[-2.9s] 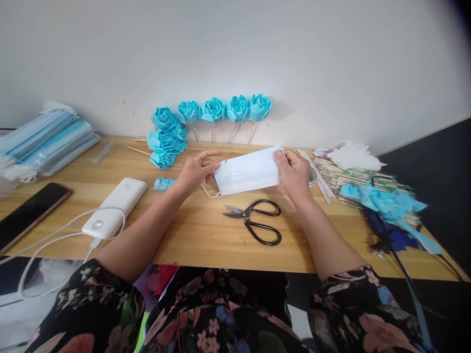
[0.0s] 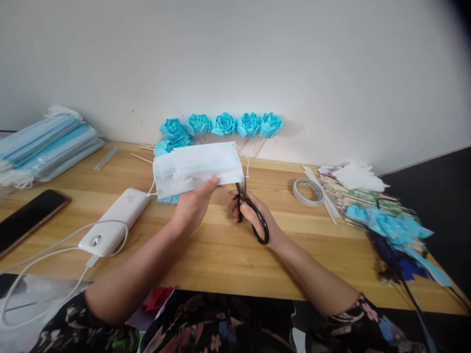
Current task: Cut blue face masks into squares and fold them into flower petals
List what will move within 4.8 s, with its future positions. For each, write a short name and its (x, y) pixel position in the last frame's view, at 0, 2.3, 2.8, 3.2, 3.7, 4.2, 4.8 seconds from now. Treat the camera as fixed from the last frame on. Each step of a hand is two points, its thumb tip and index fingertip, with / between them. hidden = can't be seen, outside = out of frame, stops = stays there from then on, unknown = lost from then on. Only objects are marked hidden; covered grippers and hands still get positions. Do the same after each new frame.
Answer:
light blue face mask: (198, 169) hidden hidden (210, 171) (214, 207) (210, 213) (214, 219)
black-handled scissors: (248, 207) (252, 210) (255, 204) (271, 197) (272, 207) (261, 214) (263, 219)
right hand: (239, 204)/(230, 193) (244, 202)/(235, 201) (247, 198)/(237, 195) (266, 189)/(248, 189) (258, 210)/(245, 206) (248, 224)/(241, 213) (252, 227)/(252, 226)

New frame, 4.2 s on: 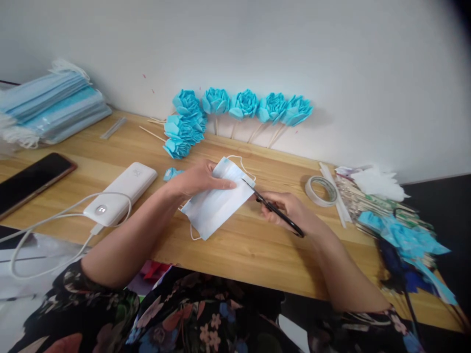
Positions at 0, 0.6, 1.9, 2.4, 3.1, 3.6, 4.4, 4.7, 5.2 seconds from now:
light blue face mask: (219, 199) (222, 205) stops
left hand: (238, 187)/(235, 186) (242, 195)/(238, 193) (245, 192)/(237, 192) (244, 189)/(236, 190) (245, 192)/(237, 192) stops
right hand: (258, 216)/(249, 203) (263, 220)/(260, 218) (258, 217)/(259, 216) (256, 215)/(252, 209) (261, 222)/(258, 215) (259, 220)/(253, 212) (259, 218)/(259, 215) (260, 220)/(261, 216) (260, 220)/(262, 220)

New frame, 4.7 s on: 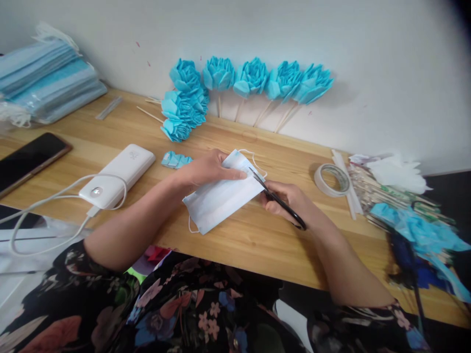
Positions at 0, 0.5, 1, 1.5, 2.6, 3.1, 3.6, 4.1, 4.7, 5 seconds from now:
right hand: (264, 207)/(264, 203) (264, 207)/(266, 207) (259, 205)/(269, 209) (258, 204)/(270, 208) (263, 208)/(255, 201) (260, 207)/(256, 203) (257, 207)/(260, 207) (256, 206)/(258, 205) (261, 207)/(255, 201) (258, 206)/(252, 201)

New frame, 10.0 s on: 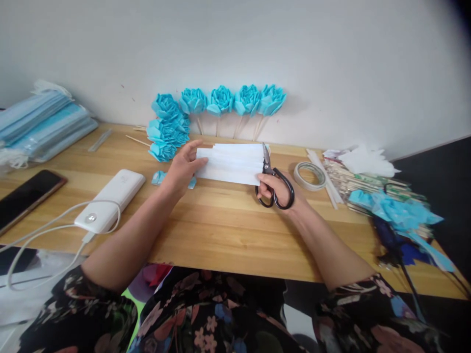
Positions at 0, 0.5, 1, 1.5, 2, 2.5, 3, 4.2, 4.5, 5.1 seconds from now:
light blue face mask: (230, 164) (245, 162) (216, 141) (213, 142) (243, 163) (235, 179) (237, 184) (226, 182) (236, 171) (232, 177)
black-handled scissors: (272, 181) (277, 183) (269, 191) (277, 181) stops
left hand: (209, 159)/(204, 144) (246, 189)/(244, 203) (203, 144)/(211, 140) (209, 148)/(215, 146) (230, 166)/(228, 176) (221, 160)/(226, 160) (227, 165)/(227, 176) (208, 149)/(213, 165) (227, 164)/(222, 172) (212, 153)/(208, 168)
right hand: (254, 174)/(263, 187) (259, 172)/(266, 191) (266, 196)/(237, 186) (276, 167)/(270, 164) (267, 169)/(268, 182) (258, 172)/(257, 183) (251, 157)/(255, 172) (242, 167)/(245, 179) (257, 158)/(257, 174) (259, 157)/(261, 174)

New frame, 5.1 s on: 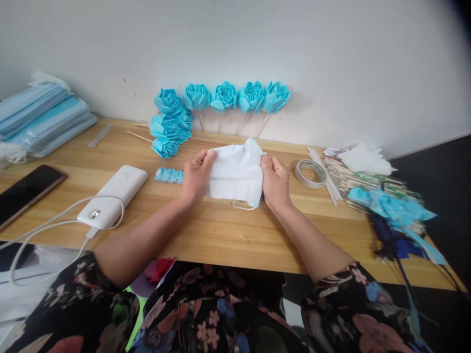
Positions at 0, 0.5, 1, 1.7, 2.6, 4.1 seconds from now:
light blue face mask: (236, 174) (229, 164) (233, 164) (240, 175) (239, 186) (247, 163)
left hand: (217, 149)/(212, 165) (203, 142)/(204, 159) (210, 146)/(215, 151) (228, 157)/(232, 160) (234, 169)/(230, 177) (226, 164)/(218, 142)
right hand: (264, 154)/(264, 171) (252, 158)/(250, 173) (256, 159)/(266, 180) (271, 151)/(261, 162) (274, 155)/(268, 142) (284, 142)/(283, 159)

